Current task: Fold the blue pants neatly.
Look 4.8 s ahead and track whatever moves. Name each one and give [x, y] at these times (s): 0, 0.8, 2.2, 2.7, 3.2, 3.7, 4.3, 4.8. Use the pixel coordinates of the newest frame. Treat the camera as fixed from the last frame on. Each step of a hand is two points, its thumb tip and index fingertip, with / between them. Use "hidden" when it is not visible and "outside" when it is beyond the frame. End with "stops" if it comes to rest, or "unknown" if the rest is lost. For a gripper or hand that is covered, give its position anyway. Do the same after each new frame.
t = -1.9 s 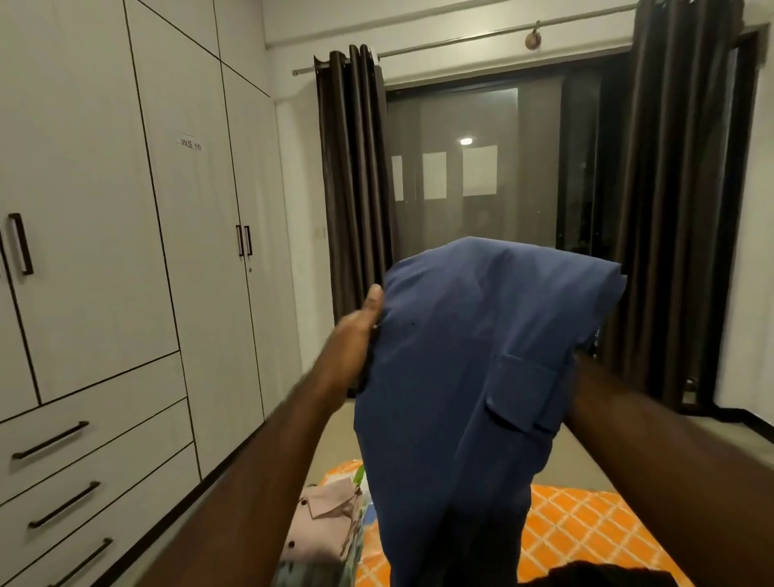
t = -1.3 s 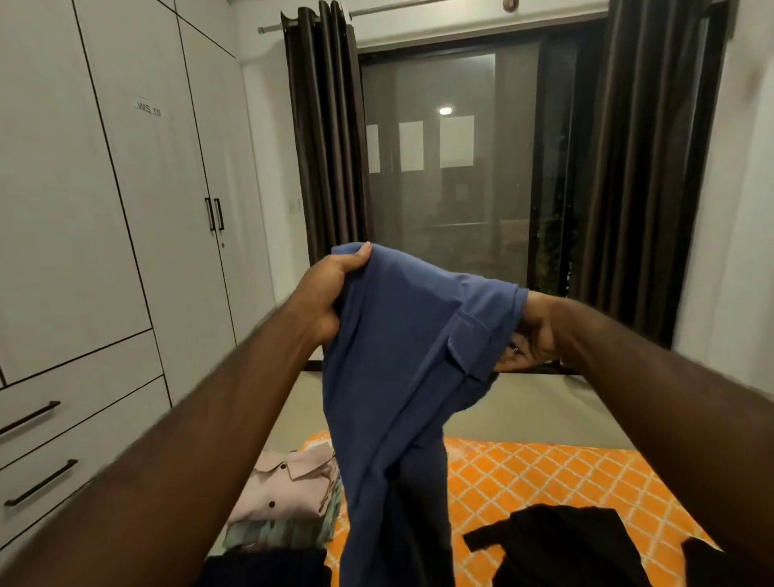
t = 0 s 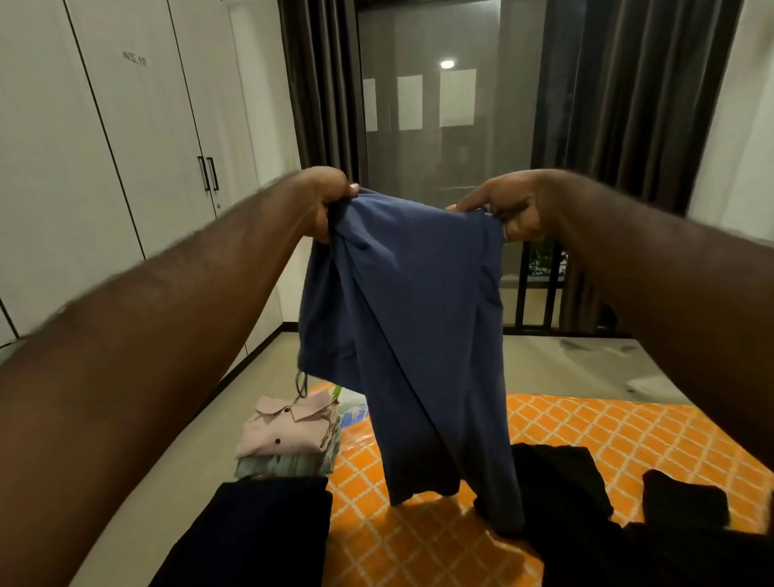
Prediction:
blue pants: [417, 333] [417, 317] [428, 385] [419, 372] [423, 394] [421, 298] [417, 499] [419, 511]
left hand: [359, 196]/[364, 209] [363, 185]/[366, 183] [379, 268]/[384, 258] [373, 292]/[381, 287] [377, 272]/[373, 266] [370, 254]/[375, 256] [386, 577]/[381, 562] outside/[369, 576]
right hand: [456, 212]/[456, 224] [454, 168]/[461, 176] [491, 296]/[477, 289] [491, 287]/[478, 288] [480, 274]/[477, 275] [466, 256]/[466, 243] outside [484, 583]/[480, 565]

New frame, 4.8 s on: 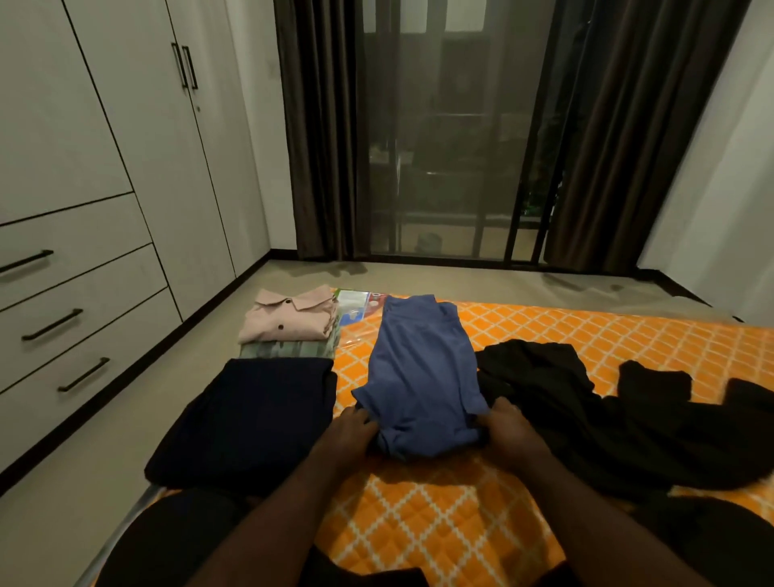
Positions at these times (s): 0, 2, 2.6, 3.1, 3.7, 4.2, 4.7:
blue pants: [421, 381] [419, 400] [420, 388] [423, 420] [424, 419] [425, 401] [427, 436]
left hand: [383, 452]/[373, 434] [377, 439]/[376, 418] [367, 387]/[368, 404] [361, 402]/[353, 408] [392, 421]/[391, 404] [366, 389]/[366, 400] [359, 405]/[356, 407]
right hand: [480, 434]/[476, 423] [468, 426]/[471, 424] [483, 389]/[475, 405] [490, 415]/[501, 415] [501, 438]/[471, 401] [480, 420]/[474, 421] [482, 408]/[498, 417]

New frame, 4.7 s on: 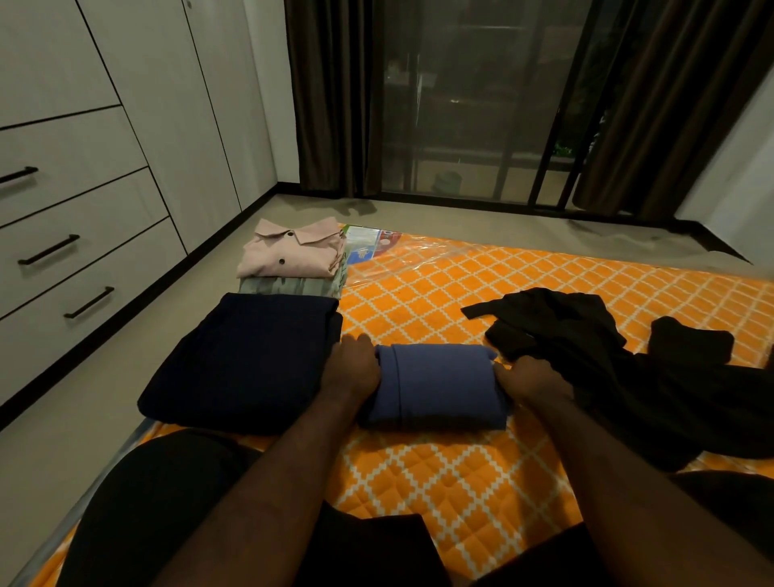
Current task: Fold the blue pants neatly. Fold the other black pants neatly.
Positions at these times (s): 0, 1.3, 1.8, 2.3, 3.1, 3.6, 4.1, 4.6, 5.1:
blue pants: [437, 385] [422, 373] [428, 391] [412, 339] [234, 346] [246, 349] [238, 350] stops
left hand: [365, 349]/[361, 350] [428, 381]/[400, 398] [420, 365]/[403, 370] [407, 340]/[384, 304] [225, 349]/[218, 339] [256, 304]/[241, 274] [272, 327]/[262, 293] [288, 304]/[274, 275] [458, 373]/[460, 344]
right hand: [499, 359]/[514, 369] [438, 356]/[456, 350] [443, 352]/[459, 379] [446, 314]/[413, 324] [249, 332]/[264, 312] [269, 304]/[281, 276] [273, 343]/[270, 311] [295, 338]/[296, 304] [472, 387]/[466, 342]

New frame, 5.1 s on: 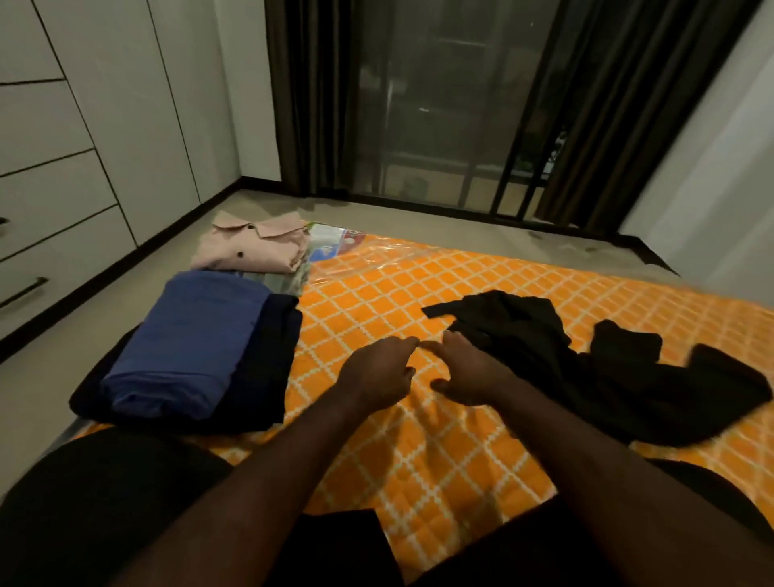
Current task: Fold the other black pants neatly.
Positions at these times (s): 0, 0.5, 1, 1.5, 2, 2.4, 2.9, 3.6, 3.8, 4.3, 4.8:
black pants: [593, 373] [577, 369] [531, 352] [511, 363] [525, 380] [526, 383] [518, 385] [516, 381] stops
left hand: [416, 367]/[418, 339] [397, 375]/[395, 337] [350, 321]/[356, 337] [357, 367]/[355, 320] [366, 350]/[358, 350] [365, 333]/[361, 317] [367, 327]/[366, 331] [387, 342]/[386, 345] [388, 344]/[387, 348] [392, 348]/[388, 347] [386, 343]/[388, 342]
right hand: [429, 382]/[424, 338] [461, 356]/[464, 325] [390, 332]/[383, 316] [397, 373]/[423, 378] [414, 403]/[411, 393] [440, 347]/[422, 316] [392, 366]/[389, 347] [395, 349]/[389, 343] [396, 351]/[391, 344] [392, 356]/[400, 351] [397, 354]/[406, 349]

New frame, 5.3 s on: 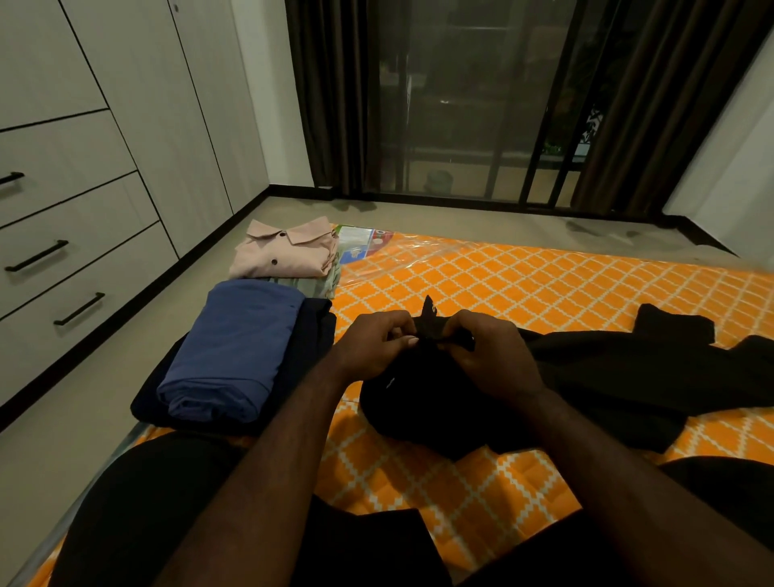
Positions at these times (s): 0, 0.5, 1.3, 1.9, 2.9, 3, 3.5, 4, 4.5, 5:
left hand: [413, 338]/[411, 339] [399, 346]/[387, 352] [423, 342]/[421, 337] [431, 348]/[436, 346] [439, 365]/[442, 344] [419, 353]/[427, 334] [358, 336]/[346, 342] [391, 353]/[393, 359] [368, 377]/[368, 384] [399, 360]/[393, 344]
right hand: [444, 346]/[447, 336] [454, 362]/[446, 348] [443, 364]/[429, 352] [448, 360]/[451, 360] [457, 351]/[454, 342] [452, 356]/[450, 350] [414, 379]/[426, 380] [398, 389]/[401, 392] [442, 371]/[448, 338] [438, 397]/[433, 393]

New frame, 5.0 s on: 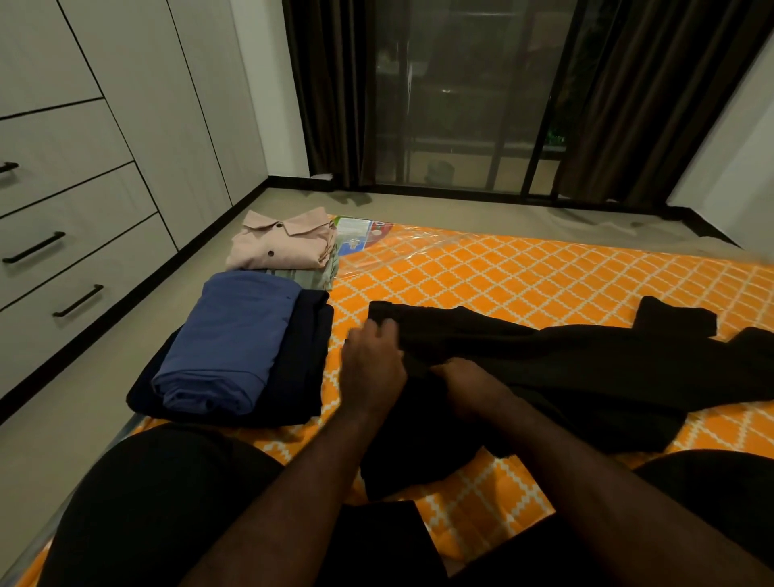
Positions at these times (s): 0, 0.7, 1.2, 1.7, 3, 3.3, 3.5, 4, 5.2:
left hand: [396, 352]/[390, 336] [436, 385]/[431, 392] [426, 379]/[429, 384] [374, 367]/[371, 376] [361, 375]/[343, 357] [371, 349]/[359, 349] [366, 350]/[358, 358] [382, 351]/[387, 358] [371, 320]/[388, 333]
right hand: [435, 388]/[430, 385] [453, 384]/[452, 378] [441, 383]/[449, 378] [452, 386]/[454, 376] [409, 384]/[407, 371] [352, 444]/[398, 433] [357, 448]/[386, 440] [399, 492]/[408, 471] [437, 529]/[411, 469]

